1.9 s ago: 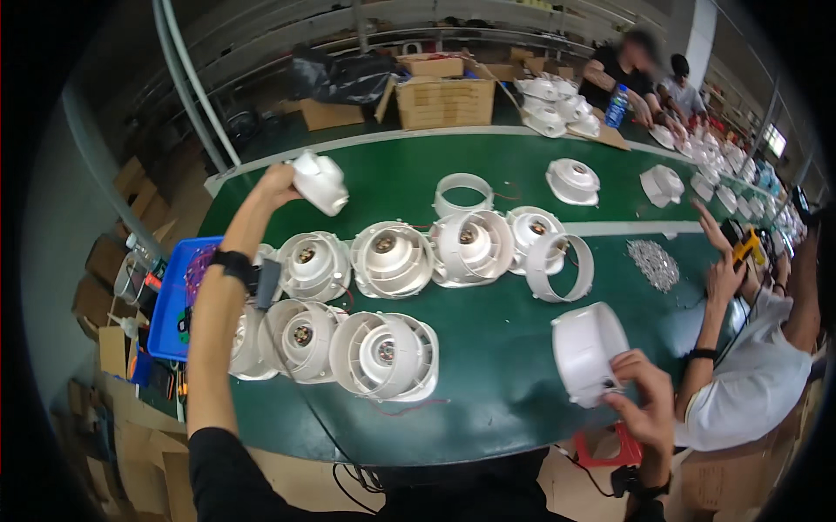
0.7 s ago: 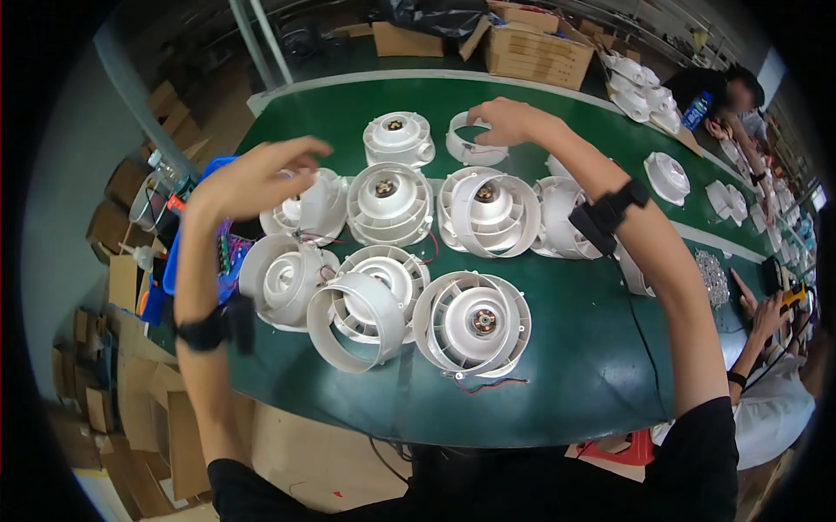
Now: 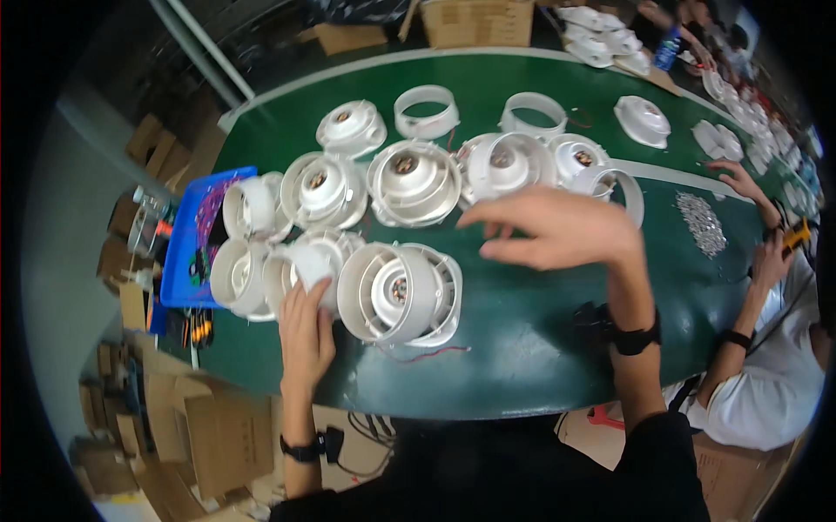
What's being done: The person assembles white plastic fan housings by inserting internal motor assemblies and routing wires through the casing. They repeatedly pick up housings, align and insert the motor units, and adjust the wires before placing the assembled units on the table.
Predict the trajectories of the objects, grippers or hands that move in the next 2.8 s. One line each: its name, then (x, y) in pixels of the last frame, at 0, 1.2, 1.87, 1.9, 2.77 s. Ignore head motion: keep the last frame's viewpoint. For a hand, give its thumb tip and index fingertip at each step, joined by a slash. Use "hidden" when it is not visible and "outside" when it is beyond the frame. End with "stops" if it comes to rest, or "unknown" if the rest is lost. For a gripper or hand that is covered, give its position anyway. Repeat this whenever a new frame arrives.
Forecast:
white plastic ring: (387, 292) (447, 273) (435, 181) (443, 166) (437, 155)
left hand: (323, 315)/(324, 283) (420, 247)/(438, 218) (437, 267)/(397, 136) (452, 253)/(408, 105) (405, 125)/(421, 81)
right hand: (491, 252)/(470, 227) (428, 259)/(415, 179) (427, 189)/(488, 202) (445, 178)/(512, 202) (495, 181)/(533, 210)

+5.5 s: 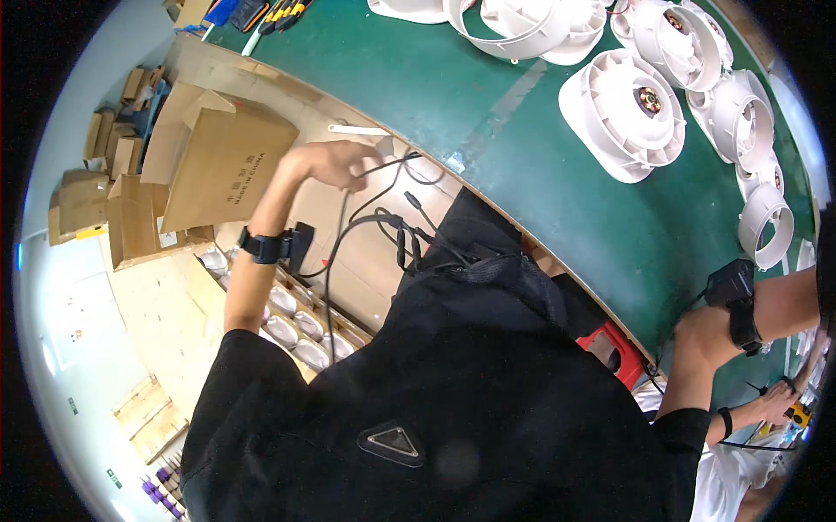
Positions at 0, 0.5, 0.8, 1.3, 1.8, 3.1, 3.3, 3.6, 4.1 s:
left hand: (353, 188)/(378, 173) (326, 254)/(329, 251) (408, 226)/(411, 224) unknown

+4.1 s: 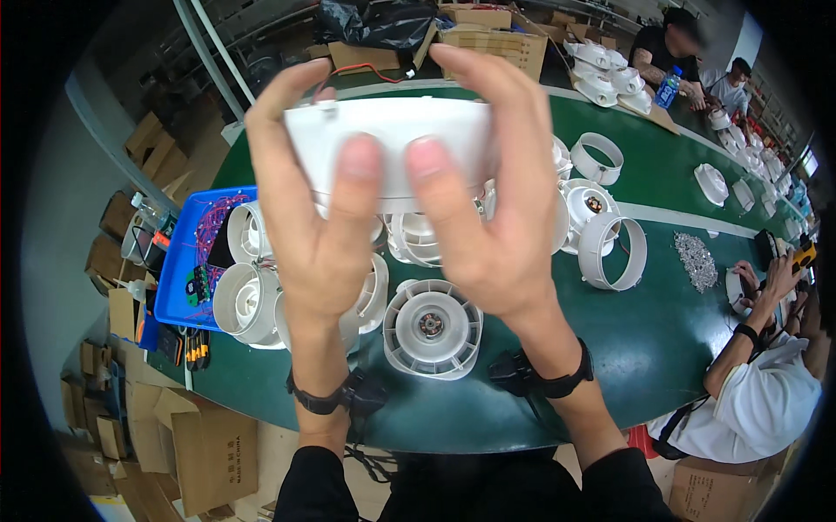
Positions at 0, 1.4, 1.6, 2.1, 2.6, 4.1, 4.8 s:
white plastic ring: (389, 154) (429, 128) (372, 134) (306, 163) (306, 163) (334, 148) (344, 137)
white fan housing with motor: (432, 329) (432, 329) (432, 329) (432, 329) (435, 347) (373, 154) (373, 154)
left hand: (368, 137)/(317, 65) (380, 246)/(382, 177) (365, 244)/(368, 177) (333, 221)/(339, 174) (339, 226)/(339, 176) (339, 233)/(338, 183) (341, 230)/(335, 185)
right hand: (415, 159)/(457, 52) (447, 92)/(465, 104) (412, 136)/(426, 118) (445, 260)/(442, 227) (450, 395)/(412, 354) (390, 158)/(389, 147) (362, 105)/(374, 114)

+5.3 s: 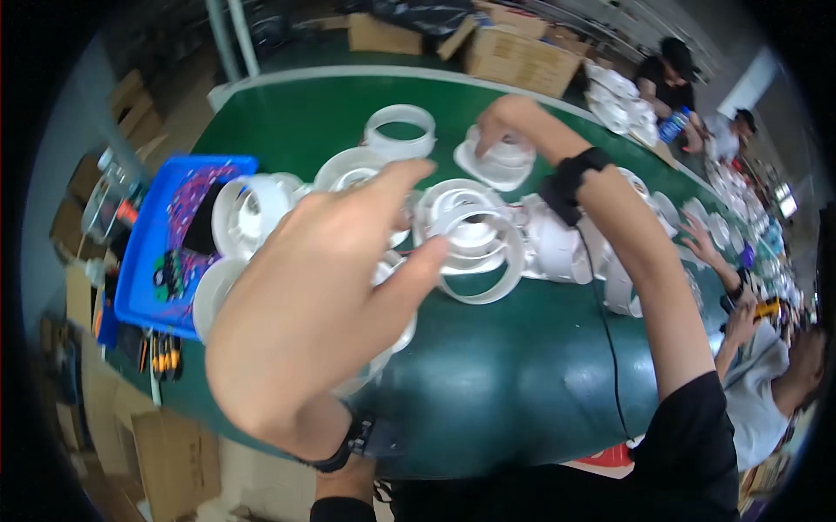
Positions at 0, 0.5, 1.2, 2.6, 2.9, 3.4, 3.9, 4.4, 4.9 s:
white fan housing with motor: (495, 157) (659, 174) stops
white plastic ring: (622, 287) (622, 287) (643, 274) (744, 225) (658, 234) (705, 259) (719, 270) (722, 291) (683, 290)
left hand: (431, 248)/(428, 176) (442, 255)/(457, 179) (486, 282)/(486, 210) (586, 266)/(633, 110) (670, 283)/(653, 104) (702, 270)/(690, 165) (704, 257)/(683, 189) (693, 215)/(677, 203) (683, 300)/(647, 168)
right hand: (480, 160)/(488, 138) (482, 112)/(469, 89) (617, 305)/(625, 281) (742, 281)/(715, 195) (672, 306)/(670, 248) (731, 293)/(709, 290) (756, 331)/(701, 295) (770, 297)/(709, 302) (704, 286)/(688, 298)

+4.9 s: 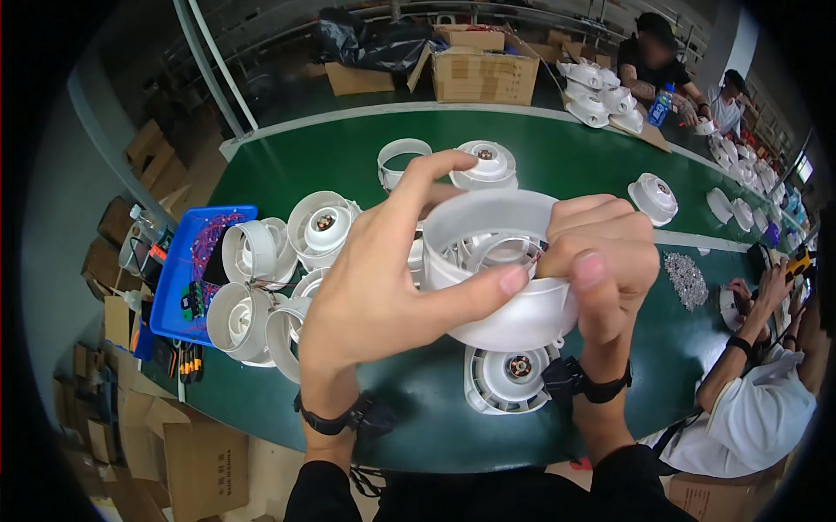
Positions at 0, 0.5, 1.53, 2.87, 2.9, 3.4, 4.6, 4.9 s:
white plastic ring: (503, 268) (489, 282) (538, 262) (421, 152) (424, 152) (458, 141) (419, 166) (395, 154)
left hand: (509, 278)/(470, 160) (492, 280)/(447, 157) (567, 299)/(505, 147) (411, 188)/(351, 101) (414, 190)/(351, 103) (427, 170)/(386, 116) (381, 153)/(385, 103) (428, 287)/(422, 208)
right hand: (546, 259)/(548, 276) (538, 241)/(524, 272) (668, 156)/(632, 210) (518, 244)/(521, 113) (519, 244)/(521, 113) (506, 242)/(542, 96) (554, 214)/(542, 172) (455, 175)/(480, 164)

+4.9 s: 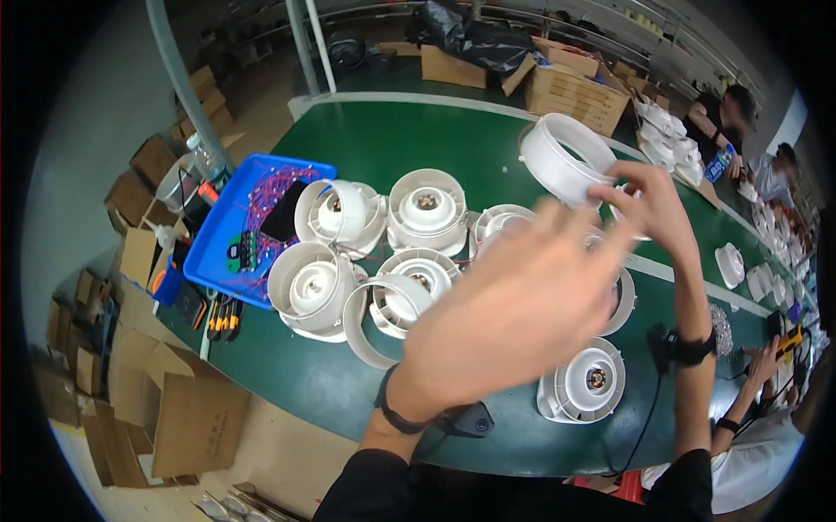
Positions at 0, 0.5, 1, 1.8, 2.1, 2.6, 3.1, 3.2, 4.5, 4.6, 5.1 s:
white plastic ring: (568, 159) (447, 145) (434, 158) (434, 158) (434, 158) (434, 158) (434, 158) (434, 158) (434, 158) hidden hidden
white fan housing with motor: (583, 381) (583, 381) (583, 381) (577, 377) (576, 376) (626, 185) (516, 164) (512, 161) hidden hidden hidden
white plastic ring: (614, 299) (614, 299) (614, 299) (614, 299) (614, 299) (614, 299) (614, 299) (614, 299) (655, 270) (657, 268) (654, 241)
left hand: (598, 293)/(615, 221) (599, 343)/(626, 302) (535, 263)/(575, 207) (522, 283)/(563, 210) (516, 275)/(557, 204) (561, 297)/(572, 265) (520, 249)/(536, 223) (529, 252)/(561, 213) (633, 274)/(654, 227) (635, 278)/(668, 220) (600, 254)/(654, 178)
right hand: (590, 193)/(605, 188) (466, 150)/(472, 124) (602, 238)/(598, 217) (571, 402)/(587, 345) (572, 404)/(582, 344) (643, 210)/(642, 131) (516, 153)/(512, 128) (523, 155)/(520, 134) (687, 292)/(696, 288) (693, 295)/(699, 292) (743, 259)/(732, 206)

